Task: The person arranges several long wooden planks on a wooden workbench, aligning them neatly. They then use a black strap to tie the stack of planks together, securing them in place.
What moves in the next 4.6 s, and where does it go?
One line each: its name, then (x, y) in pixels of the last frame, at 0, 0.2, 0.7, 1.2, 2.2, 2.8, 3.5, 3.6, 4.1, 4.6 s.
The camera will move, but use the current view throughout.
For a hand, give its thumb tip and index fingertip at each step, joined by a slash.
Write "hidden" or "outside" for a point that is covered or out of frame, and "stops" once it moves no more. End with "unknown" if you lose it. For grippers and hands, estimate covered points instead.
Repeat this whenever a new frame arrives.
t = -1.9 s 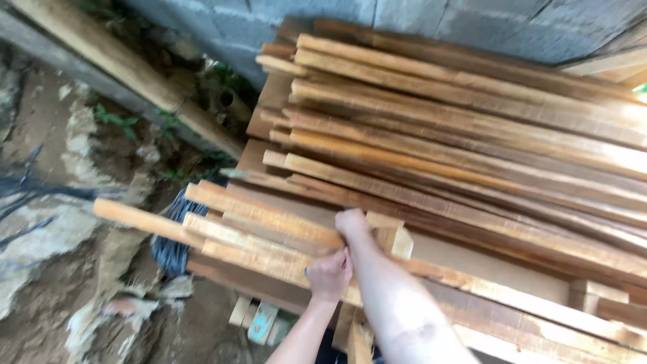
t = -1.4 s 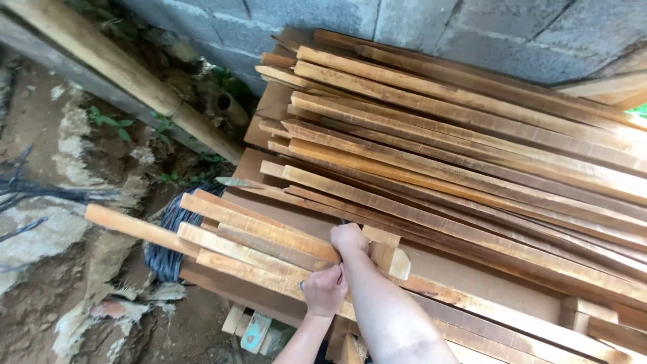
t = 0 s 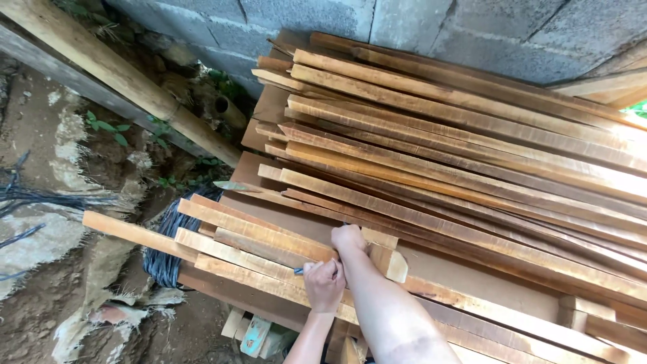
black plastic strap: (338, 259) (335, 261) (335, 255) (336, 256) (335, 244) (340, 245) (340, 252) stops
left hand: (338, 260)/(335, 274) (338, 259)/(334, 275) (339, 263)/(333, 273) (335, 267)/(334, 279) (328, 240)/(331, 228) (336, 242)/(332, 242) (339, 247)/(334, 247) (337, 247)/(333, 248) (334, 244)/(331, 244) (332, 245)/(332, 244)
right hand: (339, 231)/(346, 235) (338, 228)/(343, 236) (335, 240)/(337, 244) (338, 227)/(338, 231) (335, 233)/(333, 234) (339, 232)/(338, 234) (346, 249)/(343, 245) (344, 250)/(341, 247) (339, 255)/(343, 248) (340, 260)/(339, 252)

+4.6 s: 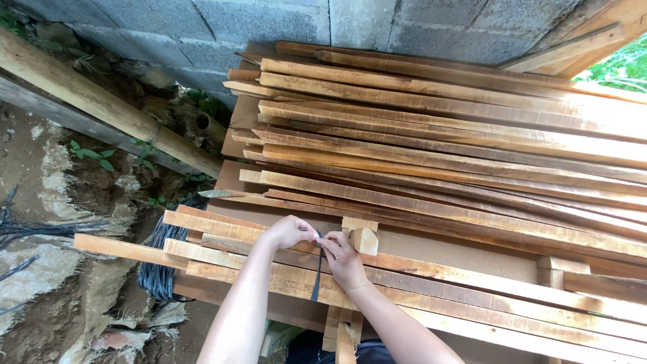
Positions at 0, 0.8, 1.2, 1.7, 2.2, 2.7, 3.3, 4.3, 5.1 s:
left hand: (315, 237)/(316, 237) (310, 225)/(307, 226) (313, 228)/(307, 224) (325, 241)/(324, 242) (324, 242)/(323, 243) (301, 267)/(259, 265) (314, 284)/(324, 281) (323, 240)/(323, 241) (304, 246)/(278, 233)
right hand: (322, 248)/(320, 241) (325, 255)/(323, 248) (318, 226)/(320, 227) (326, 212)/(321, 221) (328, 207)/(323, 216) (309, 235)/(319, 224) (296, 234)/(322, 243) (323, 212)/(320, 222) (306, 217)/(318, 199)

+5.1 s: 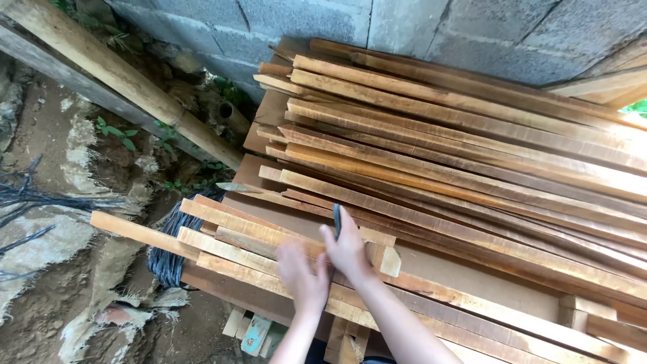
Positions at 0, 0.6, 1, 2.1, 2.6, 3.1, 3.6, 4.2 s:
black plastic strap: (335, 246) (331, 266) stops
black plastic strap: hidden hidden hidden (183, 268) (193, 274) (205, 284) (367, 279) (452, 316)
left hand: (321, 255)/(296, 239) (299, 289)/(316, 280) (299, 289)/(310, 284) (167, 273)/(172, 267) (181, 271)/(183, 266) (191, 278)/(185, 263) (278, 298)/(270, 283) (365, 318)/(371, 283)
right hand: (326, 226)/(339, 208) (303, 252)/(333, 256) (299, 262)/(327, 259) (200, 261)/(206, 261) (207, 253)/(211, 255) (206, 291)/(210, 288) (354, 285)/(367, 284) (464, 337)/(469, 318)

